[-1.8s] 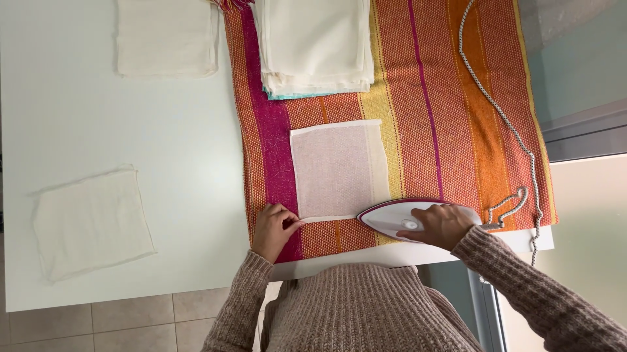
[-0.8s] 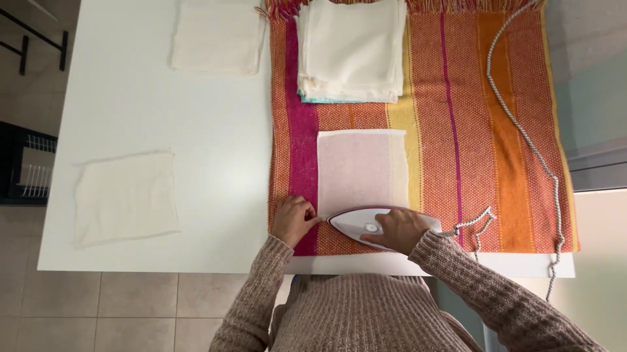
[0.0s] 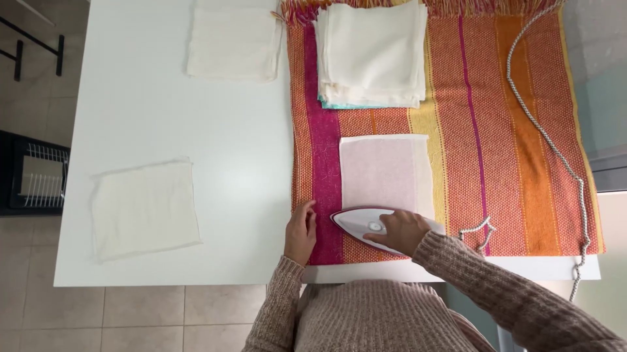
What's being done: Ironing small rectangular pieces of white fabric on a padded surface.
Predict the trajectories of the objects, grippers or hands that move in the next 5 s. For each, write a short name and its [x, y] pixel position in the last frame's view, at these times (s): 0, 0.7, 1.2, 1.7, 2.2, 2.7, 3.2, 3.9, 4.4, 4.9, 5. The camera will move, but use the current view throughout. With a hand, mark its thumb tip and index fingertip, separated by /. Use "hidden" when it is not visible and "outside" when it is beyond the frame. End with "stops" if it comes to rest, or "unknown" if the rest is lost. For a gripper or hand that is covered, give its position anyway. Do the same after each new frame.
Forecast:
white and magenta iron: [385, 230] [406, 227] [455, 223] [491, 206] [532, 214] stops
white fabric square: [386, 178] [386, 178] [385, 175] [386, 177] [383, 182] [380, 133] [379, 50] [371, 50] stops
white fabric square: [234, 39] [234, 39] [234, 39] [234, 39] [234, 39] [234, 39] [234, 39] [234, 39] [225, 26] [228, 31] [235, 27]
left hand: [313, 213]/[315, 199] [337, 234]/[349, 226] [335, 234]/[350, 224] [341, 230]/[340, 213] [357, 219]/[343, 217] [341, 147]/[335, 146] outside [256, 65]/[254, 58] [253, 58]/[252, 55] [226, 15]/[224, 8] [246, 12]/[250, 5]
right hand: [369, 238]/[386, 225] [389, 233]/[409, 225] [437, 225]/[457, 227] [479, 196]/[501, 211] [356, 141]/[351, 128] [413, 72]/[409, 63] [423, 2]/outside [360, 161]/[358, 156] unknown

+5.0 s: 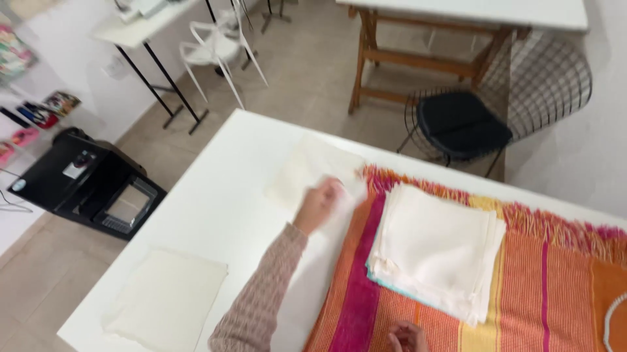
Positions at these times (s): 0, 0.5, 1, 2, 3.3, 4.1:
white fabric square: [321, 194] [385, 349] outside outside outside outside
left hand: [336, 192]/[342, 187] [375, 256]/[382, 253] [371, 345]/[371, 348] outside outside outside
right hand: [390, 334]/[400, 323] outside/[439, 345] outside outside outside outside

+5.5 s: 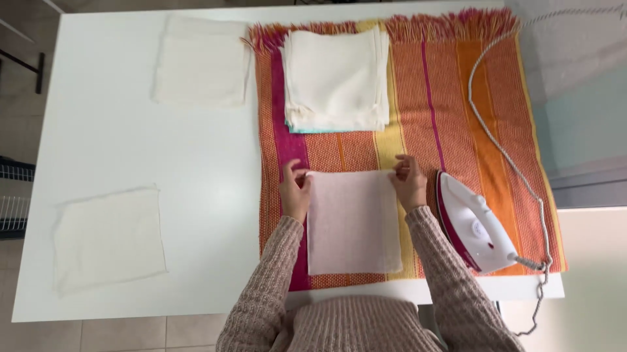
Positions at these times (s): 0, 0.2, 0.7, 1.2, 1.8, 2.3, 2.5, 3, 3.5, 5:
white and magenta iron: [474, 225] [474, 225] [474, 225] [474, 225] [474, 225] [472, 219] [474, 225] [357, 234] [342, 196] [389, 193]
left hand: [310, 178]/[299, 160] [308, 185]/[295, 166] [316, 199]/[296, 185] [298, 247]/[288, 237] [354, 232]/[349, 209] [311, 228]/[298, 207] [280, 244]/[266, 225] [279, 253]/[266, 234] [273, 252]/[263, 234] [333, 196]/[323, 175]
right hand: [390, 173]/[398, 156] [387, 181]/[394, 164] [341, 202]/[335, 184] [303, 239]/[296, 206] [351, 236]/[359, 210] [456, 215]/[484, 199] [474, 220]/[488, 230] [350, 245]/[363, 229] [331, 194]/[354, 201] [378, 183]/[400, 189]

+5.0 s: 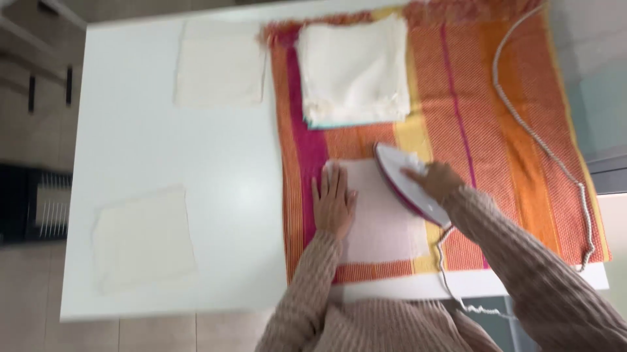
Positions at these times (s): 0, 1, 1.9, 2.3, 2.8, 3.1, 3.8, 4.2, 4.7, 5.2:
white and magenta iron: [411, 185] [440, 224] [501, 204] [501, 204] [501, 204] [501, 204] [501, 204] [501, 204] [487, 182] [453, 179]
left hand: [355, 190]/[345, 168] [331, 184]/[317, 164] [330, 175]/[327, 171] [329, 173]/[330, 167] [326, 172]/[329, 168] [324, 173]/[329, 171] [363, 180]/[371, 171] [417, 202]/[416, 175] [417, 197]/[418, 171] [366, 174]/[372, 157]
right hand: [400, 175]/[423, 181] [434, 212]/[452, 216] [339, 179]/[335, 164] [402, 169]/[404, 162] [406, 167]/[408, 164] [413, 168]/[412, 166] [419, 176]/[411, 168] [474, 162]/[472, 154] [480, 175]/[490, 169] [445, 182]/[456, 168]

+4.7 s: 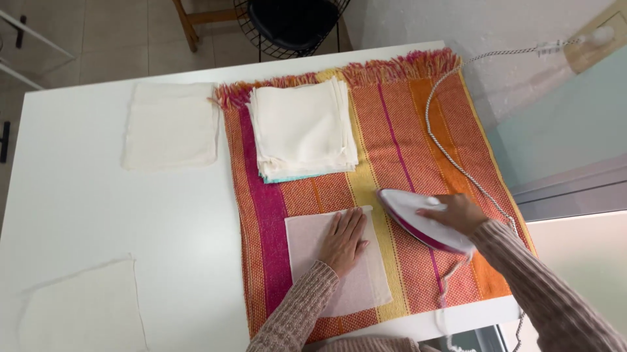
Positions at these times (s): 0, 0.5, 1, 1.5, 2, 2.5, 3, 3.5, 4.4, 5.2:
white and magenta iron: [426, 221] [398, 220] [380, 215] [355, 214] [335, 215] [317, 216] [312, 211] [336, 216] [364, 218] [315, 216]
left hand: [366, 242]/[364, 216] [316, 223]/[320, 206] [297, 221]/[299, 219] [283, 223]/[286, 219] [276, 226]/[281, 218] [258, 253]/[257, 233] [261, 256]/[260, 233] [293, 244]/[284, 220] [279, 246]/[264, 224] [265, 255]/[247, 236]
right hand: [419, 216]/[428, 208] [391, 224]/[400, 209] [373, 221]/[382, 206] [346, 220]/[358, 208] [324, 221]/[338, 206] [303, 222]/[316, 202] [295, 214]/[310, 195] [320, 212]/[336, 197] [348, 214]/[364, 202] [297, 213]/[316, 199]

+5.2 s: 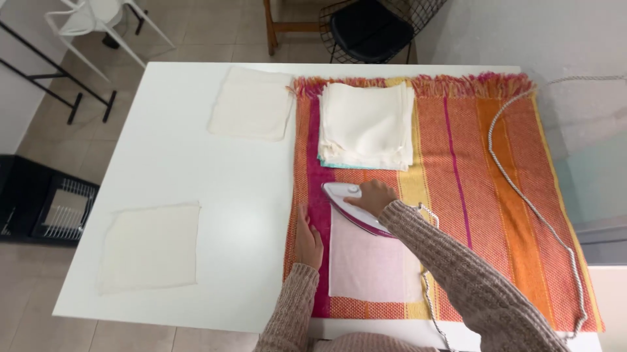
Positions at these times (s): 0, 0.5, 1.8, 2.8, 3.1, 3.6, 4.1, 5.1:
white and magenta iron: [361, 207] [426, 223] [482, 222] stops
white fabric square: [374, 253] [374, 253] [373, 251] [362, 224] [365, 225] [366, 235] [366, 257] [366, 256]
left hand: [312, 226]/[300, 206] [350, 221]/[337, 198] [401, 215]/[396, 205] [336, 265]/[334, 261] [334, 268]/[331, 263] [332, 276]/[327, 269] [320, 257]/[315, 256] [332, 210]/[332, 207]
right hand: [344, 200]/[363, 193] [413, 209]/[432, 209] [424, 272]/[436, 259] [353, 196]/[351, 179] [414, 272]/[413, 267] [414, 281]/[413, 283] [419, 259]/[420, 251] [399, 219]/[400, 210]

